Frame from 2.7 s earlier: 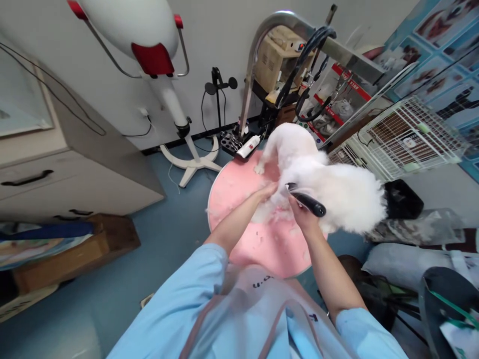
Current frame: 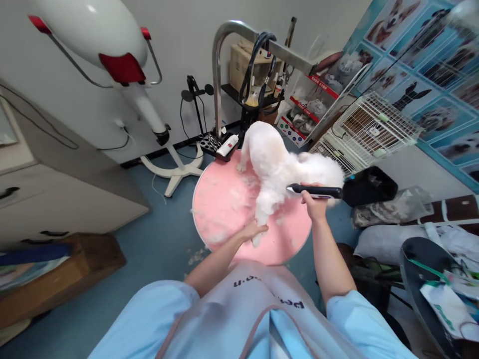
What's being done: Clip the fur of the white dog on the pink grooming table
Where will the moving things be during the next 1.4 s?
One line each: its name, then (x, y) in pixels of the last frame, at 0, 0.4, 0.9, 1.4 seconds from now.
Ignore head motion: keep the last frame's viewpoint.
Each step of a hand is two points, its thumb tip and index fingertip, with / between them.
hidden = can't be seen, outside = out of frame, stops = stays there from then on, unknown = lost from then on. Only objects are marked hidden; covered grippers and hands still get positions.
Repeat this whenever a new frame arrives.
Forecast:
black and white electric hair clipper: (316, 190) (315, 197) (314, 201) (320, 201)
left hand: (268, 229)/(263, 227) (264, 231)/(261, 228) (261, 232)/(258, 230) (259, 235)/(256, 233)
right hand: (303, 192)/(311, 188) (302, 197)/(306, 192) (305, 199)/(310, 195) (310, 198)/(312, 198)

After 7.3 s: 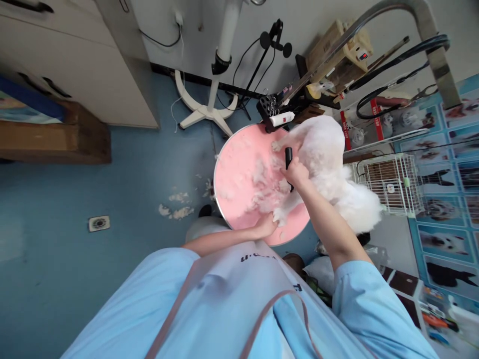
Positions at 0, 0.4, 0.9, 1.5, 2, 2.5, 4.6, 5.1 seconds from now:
black and white electric hair clipper: (289, 166) (292, 185) (345, 173) (305, 162) (310, 224) (289, 197) (295, 212) (305, 217)
fluffy white dog: (328, 170) (324, 175) (317, 176) (330, 176) (318, 178) (311, 176) (317, 174) (319, 179)
left hand: (277, 222)/(279, 219) (273, 221)/(276, 219) (272, 223)/(274, 223) (275, 222)/(278, 220) (267, 217)/(265, 218) (273, 225)/(259, 220) (267, 229)/(270, 224) (280, 237)/(272, 225)
right hand: (279, 173)/(289, 166) (287, 188)/(293, 183) (325, 172)/(335, 170) (298, 168)/(306, 163) (313, 226)/(311, 219) (299, 195)/(295, 197) (290, 208)/(299, 207) (303, 213)/(303, 214)

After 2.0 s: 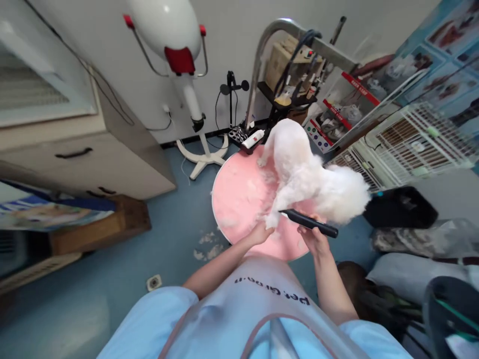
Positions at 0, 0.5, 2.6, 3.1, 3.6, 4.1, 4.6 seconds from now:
black and white electric hair clipper: (309, 222) (287, 202) (290, 215) (304, 217) (304, 212) (301, 217) (325, 206)
left hand: (273, 229)/(272, 231) (276, 235)/(265, 236) (276, 241)/(278, 235) (287, 246)/(280, 236) (271, 218)/(273, 236) (262, 219)/(265, 232) unknown
right hand: (309, 223)/(311, 216) (297, 196)/(294, 199) (283, 214)/(293, 209) (298, 213)/(302, 214) (304, 207)/(301, 209) (300, 213)/(296, 213) (312, 208)/(310, 204)

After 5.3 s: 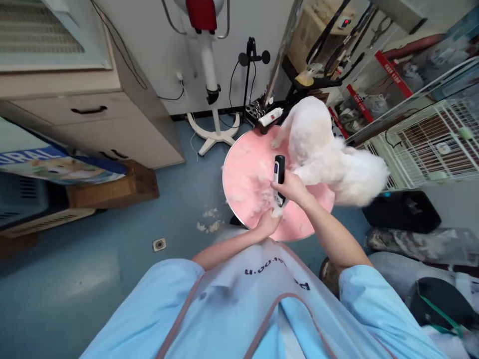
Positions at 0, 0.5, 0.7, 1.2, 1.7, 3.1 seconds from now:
black and white electric hair clipper: (279, 177) (279, 187) (292, 178) (353, 170) (328, 175) (341, 163)
fluffy white dog: (324, 157) (324, 158) (325, 155) (314, 156) hidden (298, 161)
right hand: (272, 183)/(278, 179) (276, 186)/(282, 183) (282, 185)/(288, 182) (343, 165)/(352, 166) (319, 173)/(332, 169) (336, 160)/(340, 160)

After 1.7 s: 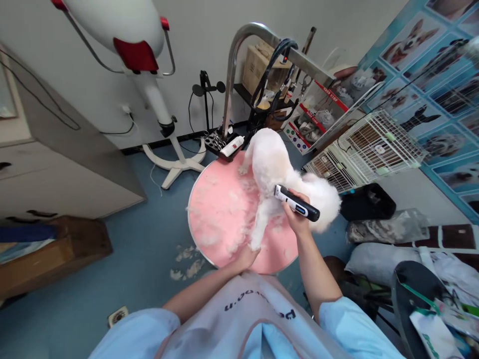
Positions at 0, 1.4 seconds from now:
black and white electric hair clipper: (297, 203) (306, 188)
right hand: (289, 203)/(300, 196) (301, 187)/(305, 184)

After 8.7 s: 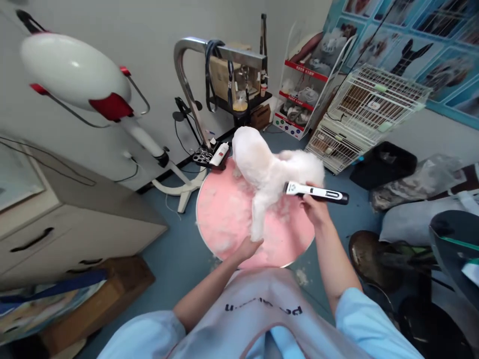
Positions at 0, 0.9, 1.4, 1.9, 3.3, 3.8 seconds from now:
black and white electric hair clipper: (317, 193) (310, 168) (278, 172) (261, 189) (255, 188) (254, 186)
fluffy white dog: hidden (267, 175) (267, 166) (277, 164) (265, 156) hidden
right hand: (302, 194)/(306, 185) (292, 167)/(290, 168) (269, 180)/(271, 176) (250, 196)/(255, 188) stops

